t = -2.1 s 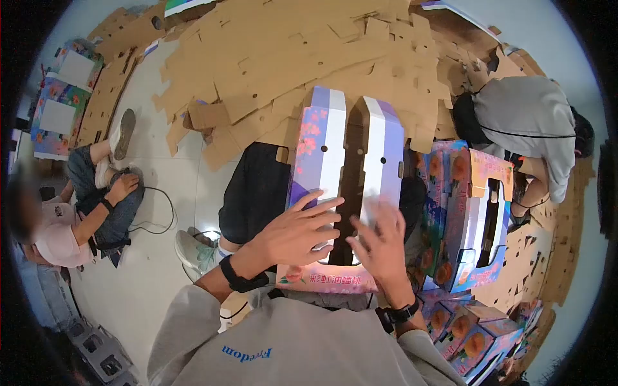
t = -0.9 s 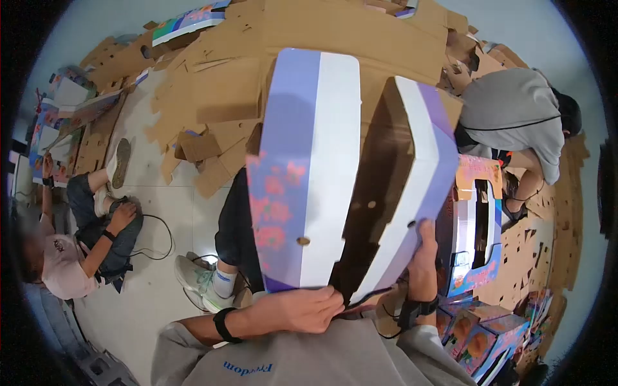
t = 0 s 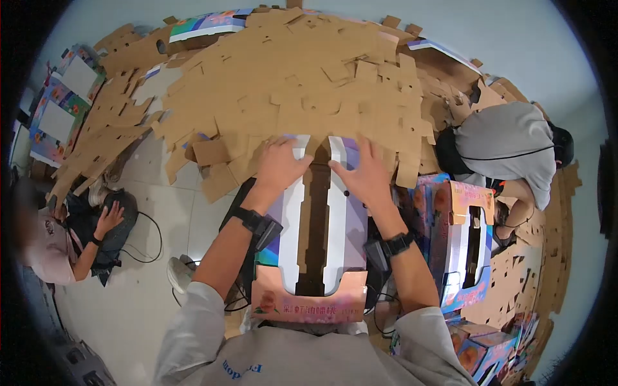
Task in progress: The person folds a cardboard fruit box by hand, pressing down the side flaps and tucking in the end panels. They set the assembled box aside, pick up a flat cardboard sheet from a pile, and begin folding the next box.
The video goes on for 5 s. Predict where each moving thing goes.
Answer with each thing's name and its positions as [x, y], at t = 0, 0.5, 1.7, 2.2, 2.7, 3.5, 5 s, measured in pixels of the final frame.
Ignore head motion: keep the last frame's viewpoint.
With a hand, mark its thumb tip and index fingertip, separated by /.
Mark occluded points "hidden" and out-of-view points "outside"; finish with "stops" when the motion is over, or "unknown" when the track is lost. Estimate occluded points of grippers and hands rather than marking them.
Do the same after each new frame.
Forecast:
printed cardboard fruit box: [314, 227] [316, 233] [318, 218] [318, 223] [328, 231] [323, 229] [319, 224]
left hand: [306, 157]/[295, 143] [308, 158]/[301, 157] [257, 122]/[253, 111] [257, 132]/[263, 131] [288, 160]/[301, 141] [284, 168]/[278, 156] [303, 242]/[305, 203]
right hand: [335, 168]/[362, 135] [339, 161]/[349, 152] [370, 127]/[360, 132] [398, 135]/[378, 132] [380, 175]/[378, 158] [372, 172]/[372, 164] [334, 227]/[356, 190]

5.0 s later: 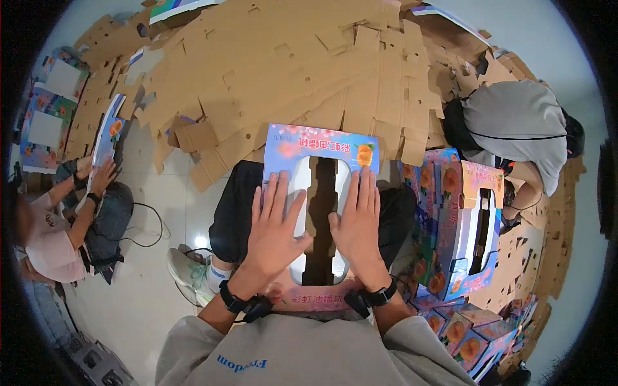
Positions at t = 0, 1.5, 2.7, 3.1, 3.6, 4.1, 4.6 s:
printed cardboard fruit box: [319, 214] [445, 160] [492, 232] stops
printed cardboard fruit box blank: [256, 82] [256, 82] [256, 82] [258, 77] [214, 55] [271, 141] [312, 131]
left hand: [302, 233]/[301, 191] [329, 266]/[341, 246] [226, 168]/[206, 160] [201, 139]/[197, 144] [170, 150]/[190, 149] [315, 264]/[321, 252] [250, 233]/[237, 218]
right hand: [335, 213]/[359, 174] [460, 214]/[475, 190] [482, 254]/[490, 238] [445, 259]/[448, 248] [356, 261]/[355, 244] [405, 215]/[397, 207] [386, 225]/[378, 215]

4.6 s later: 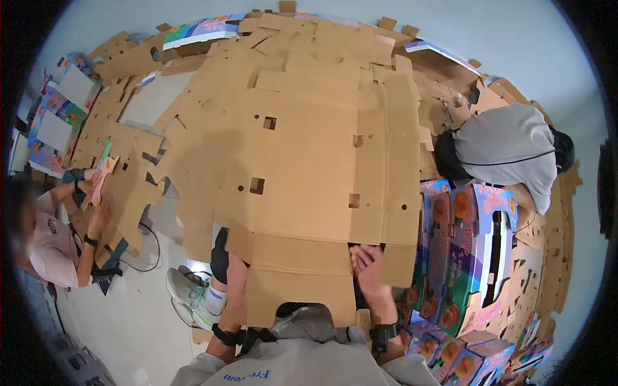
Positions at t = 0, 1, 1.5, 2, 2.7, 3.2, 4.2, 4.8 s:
printed cardboard fruit box blank: [307, 166] [308, 206] [300, 201] [295, 198] [298, 206] [297, 206] [296, 221] [304, 223]
left hand: [249, 258]/[237, 244] [263, 296]/[267, 280] [246, 279]/[243, 264] [247, 284]/[244, 267] [249, 288]/[245, 262] [217, 266]/[212, 258] [266, 301]/[272, 281] [303, 294]/[329, 283]
right hand: [377, 252]/[369, 243] [360, 284]/[356, 271] [404, 298]/[398, 277] [391, 264]/[395, 242] [357, 265]/[392, 238] [342, 275]/[352, 254] [340, 285]/[346, 262] [356, 259]/[351, 245]

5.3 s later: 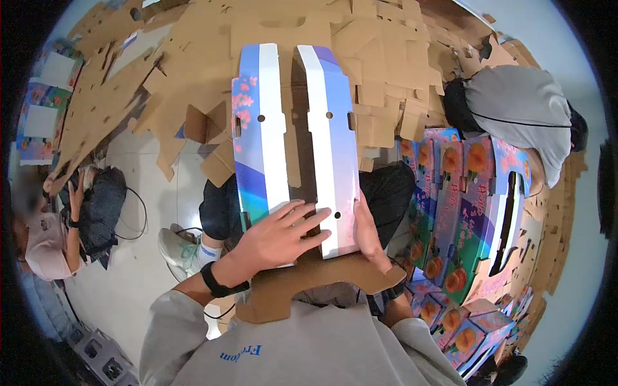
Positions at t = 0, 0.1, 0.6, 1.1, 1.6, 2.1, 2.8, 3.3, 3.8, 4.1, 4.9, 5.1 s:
printed cardboard fruit box blank: [297, 164] [300, 166] [297, 167] [295, 168] [295, 168] [293, 167] [293, 160] [298, 171] [289, 179] [284, 183] [296, 217] [308, 227]
left hand: [301, 247]/[324, 234] [302, 247]/[326, 236] [308, 237]/[325, 233] [226, 207]/[227, 187] [241, 218]/[234, 189] [248, 239]/[231, 202] [241, 204]/[229, 176] [284, 249]/[288, 235] [289, 249]/[280, 241] [281, 168]/[282, 137] [280, 120]/[267, 121] [288, 125]/[277, 123]
right hand: [357, 199]/[349, 182] [360, 205]/[351, 191] [364, 255]/[375, 214] [363, 231]/[360, 214] [358, 226]/[360, 209] [356, 221]/[356, 199] [341, 204]/[346, 187] [313, 233]/[315, 229] [305, 243]/[312, 241] [312, 141]/[321, 111] [346, 135]/[376, 118] [356, 141]/[387, 136]

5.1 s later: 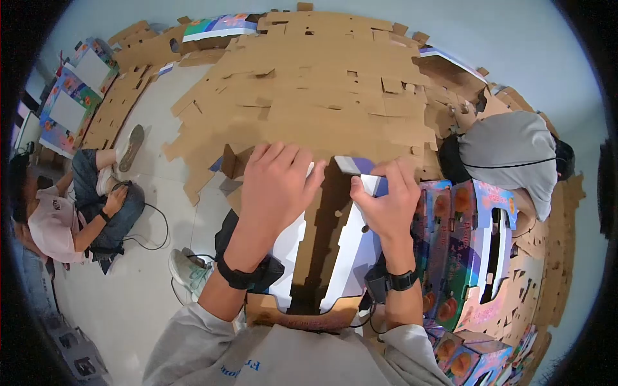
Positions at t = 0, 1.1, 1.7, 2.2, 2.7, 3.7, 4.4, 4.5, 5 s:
printed cardboard fruit box blank: [319, 239] [316, 226] [321, 223] [323, 224] [326, 226] stops
left hand: [311, 165]/[304, 163] [273, 118]/[279, 120] [276, 116]/[278, 93] [246, 120]/[275, 133] [296, 160]/[308, 154] [293, 168]/[298, 168] [300, 168]/[303, 160] [295, 170]/[300, 160] [300, 182]/[297, 163]
right hand: [356, 180]/[378, 176] [425, 155]/[418, 152] [384, 115]/[383, 102] [414, 158]/[388, 163] [388, 173]/[382, 171] [388, 187]/[390, 191] [385, 194]/[380, 196] stops

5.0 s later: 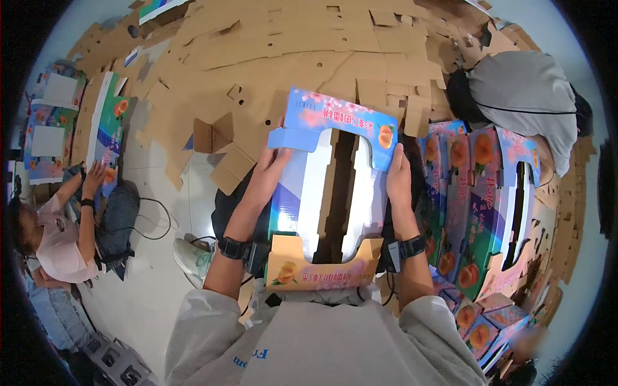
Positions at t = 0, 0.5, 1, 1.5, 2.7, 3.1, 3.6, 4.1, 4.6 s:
left hand: [288, 148]/[281, 123] [287, 144]/[278, 128] [287, 151]/[277, 147] [296, 105]/[287, 101] [296, 147]/[287, 111] [314, 207]/[311, 153] [305, 203]/[305, 180] [301, 192]/[306, 178] [265, 230]/[257, 199]
right hand: [399, 145]/[391, 145] [400, 145]/[393, 142] [399, 149]/[390, 147] [398, 151]/[390, 148] [353, 152]/[389, 134] [335, 200]/[374, 157] [344, 195]/[356, 156] [344, 188]/[354, 162] [294, 194]/[298, 172]

